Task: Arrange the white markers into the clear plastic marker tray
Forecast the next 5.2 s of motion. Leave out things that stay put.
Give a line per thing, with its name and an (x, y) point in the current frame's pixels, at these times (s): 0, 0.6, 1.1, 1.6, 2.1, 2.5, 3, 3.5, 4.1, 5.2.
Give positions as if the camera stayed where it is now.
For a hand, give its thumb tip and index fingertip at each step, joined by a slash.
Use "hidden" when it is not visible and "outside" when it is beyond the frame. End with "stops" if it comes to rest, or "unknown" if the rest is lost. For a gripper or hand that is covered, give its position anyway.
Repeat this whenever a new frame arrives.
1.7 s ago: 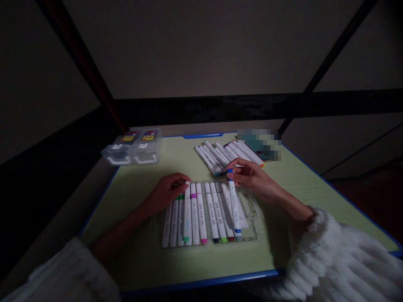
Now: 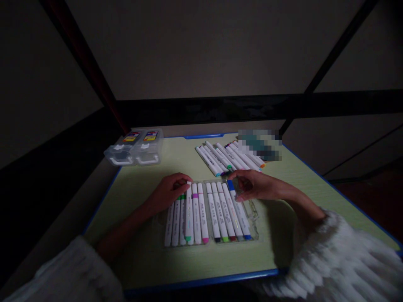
right hand: (236, 201)/(228, 184) (235, 201)/(228, 184) (235, 202)/(228, 185) (233, 201)/(226, 184) (229, 187)/(229, 181) (233, 180)/(235, 175) (237, 199)/(231, 182) (238, 201)/(231, 183) (237, 202)/(231, 184) (236, 202)/(238, 188)

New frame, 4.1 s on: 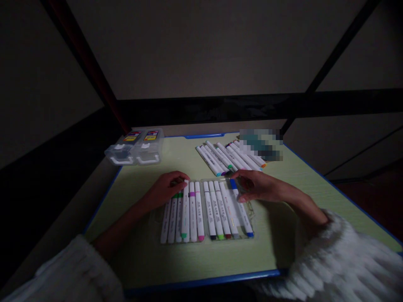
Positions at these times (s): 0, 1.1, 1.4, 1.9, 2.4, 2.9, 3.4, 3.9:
white marker with mint green end: (185, 209) (185, 209) (185, 209) (183, 208) (194, 210) (218, 219) (226, 218) (236, 188)
left hand: (187, 184)/(189, 183) (187, 184)/(189, 183) (187, 184)/(189, 183) (186, 182)/(186, 181) (190, 180)/(188, 180) (202, 194)/(198, 189) (205, 202)/(203, 192) (202, 221)/(209, 190)
right hand: (237, 201)/(231, 183) (235, 202)/(238, 187) (235, 201)/(236, 188) (229, 184)/(235, 188) (223, 185)/(225, 190) (218, 199)/(225, 197) (216, 215)/(225, 208) (228, 179)/(225, 163)

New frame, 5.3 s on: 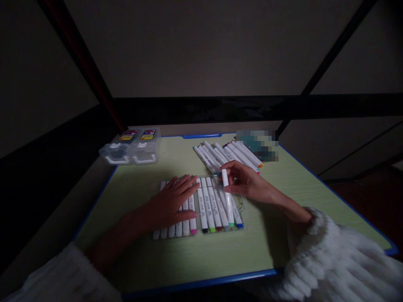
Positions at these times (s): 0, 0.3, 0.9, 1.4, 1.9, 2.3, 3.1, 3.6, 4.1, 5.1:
white marker with mint green end: (228, 199) (227, 201) (227, 204) (226, 204) (226, 204) (226, 204) (225, 204) (226, 208) stops
right hand: (224, 191)/(221, 172) (223, 192)/(219, 176) (222, 198)/(216, 177) (222, 199)/(217, 178) (222, 200)/(216, 178) (221, 199)/(215, 180) (222, 199)/(216, 180) (219, 204)/(207, 200) (218, 204)/(212, 205) (230, 179)/(229, 180)

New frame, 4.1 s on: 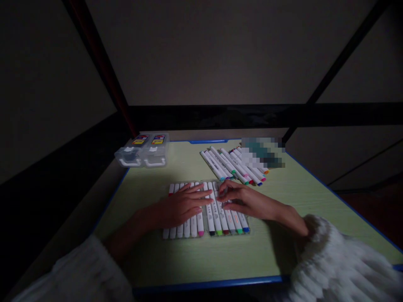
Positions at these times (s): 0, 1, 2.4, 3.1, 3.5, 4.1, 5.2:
clear plastic hinged marker case: (205, 211) (204, 211) (192, 212) (193, 210) (199, 209) (205, 208) (208, 207)
left hand: (201, 209)/(215, 202) (175, 180)/(168, 188) (162, 156)/(167, 158) (165, 159)/(172, 156) (168, 165)/(179, 157) (173, 174)/(185, 162) (177, 182)/(189, 173)
right hand: (224, 208)/(219, 209) (236, 184)/(235, 185) (231, 190)/(230, 194) (231, 206)/(216, 202) (244, 199)/(204, 199) (245, 188)/(206, 187) (253, 187)/(209, 187)

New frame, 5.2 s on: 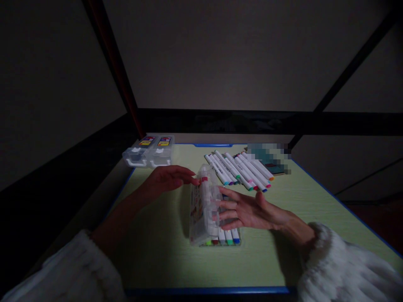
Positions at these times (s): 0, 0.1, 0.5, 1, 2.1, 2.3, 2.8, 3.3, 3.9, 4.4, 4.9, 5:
left hand: (184, 184)/(195, 176) (184, 186)/(197, 178) (186, 187)/(197, 179) (187, 184)/(198, 178) (194, 192)/(197, 187) (194, 197)/(198, 191) (196, 212)/(204, 204) (195, 216)/(206, 204) (191, 209)/(200, 203) (197, 206)/(203, 195) (218, 259)/(236, 206) (217, 244)/(237, 206)
right hand: (259, 193)/(214, 190) (259, 192)/(214, 190) (261, 188)/(216, 186) (257, 179)/(220, 180) (235, 198)/(228, 184) (235, 200)/(229, 186) (234, 201)/(229, 187) (234, 201)/(229, 189) (231, 205)/(227, 188) (230, 196)/(227, 178) stops

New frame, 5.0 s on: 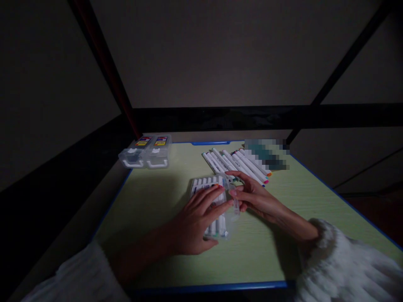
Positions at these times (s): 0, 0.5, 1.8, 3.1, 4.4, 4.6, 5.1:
clear plastic hinged marker case: (211, 207) (212, 196) (219, 196) stops
left hand: (215, 242)/(234, 203) (201, 216)/(222, 197) (206, 193)/(203, 185) (202, 194)/(196, 177) stops
right hand: (227, 192)/(225, 174) (229, 186)/(229, 173) (232, 185)/(233, 169) (232, 184)/(235, 172) (232, 184)/(235, 172) (232, 184)/(235, 173) (232, 184)/(236, 177)

